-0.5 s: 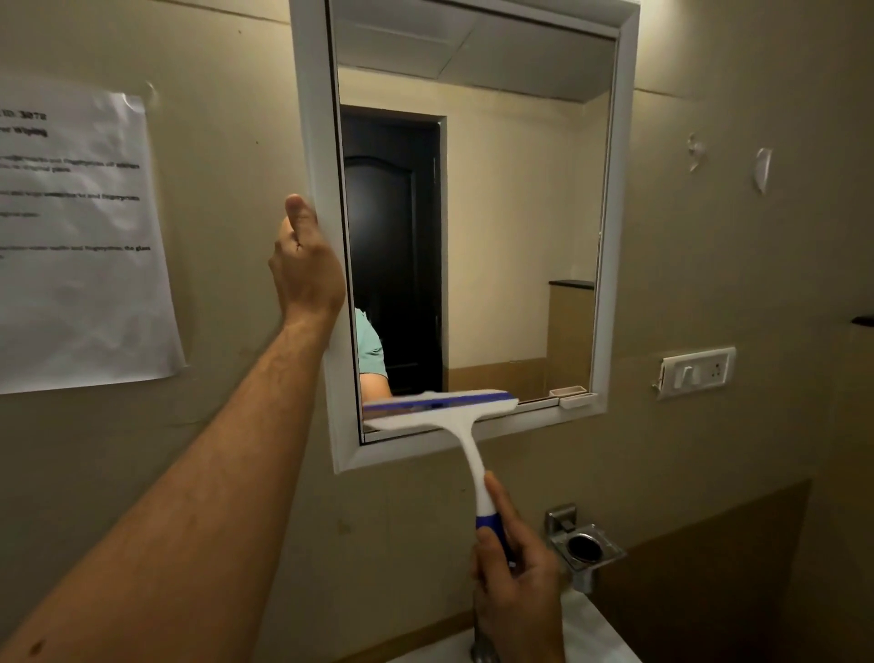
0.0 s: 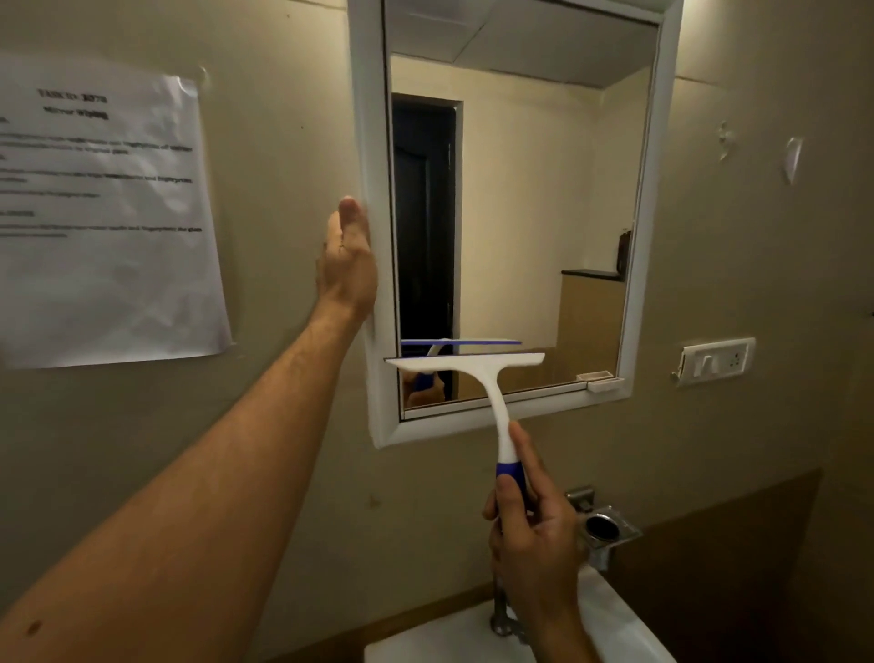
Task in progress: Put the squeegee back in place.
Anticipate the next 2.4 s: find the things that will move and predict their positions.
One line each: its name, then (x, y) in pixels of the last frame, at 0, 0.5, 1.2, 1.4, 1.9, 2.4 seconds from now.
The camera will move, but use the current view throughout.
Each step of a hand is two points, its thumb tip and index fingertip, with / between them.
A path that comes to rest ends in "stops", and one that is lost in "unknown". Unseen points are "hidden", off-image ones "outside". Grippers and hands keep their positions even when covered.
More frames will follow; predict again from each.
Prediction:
white squeegee with blue handle: (500, 417) (257, 523) outside outside outside outside
left hand: (346, 198)/(351, 197) (100, 560)/(107, 498) outside outside outside outside
right hand: (500, 479)/(513, 429) (237, 627)/(256, 540) outside outside outside outside

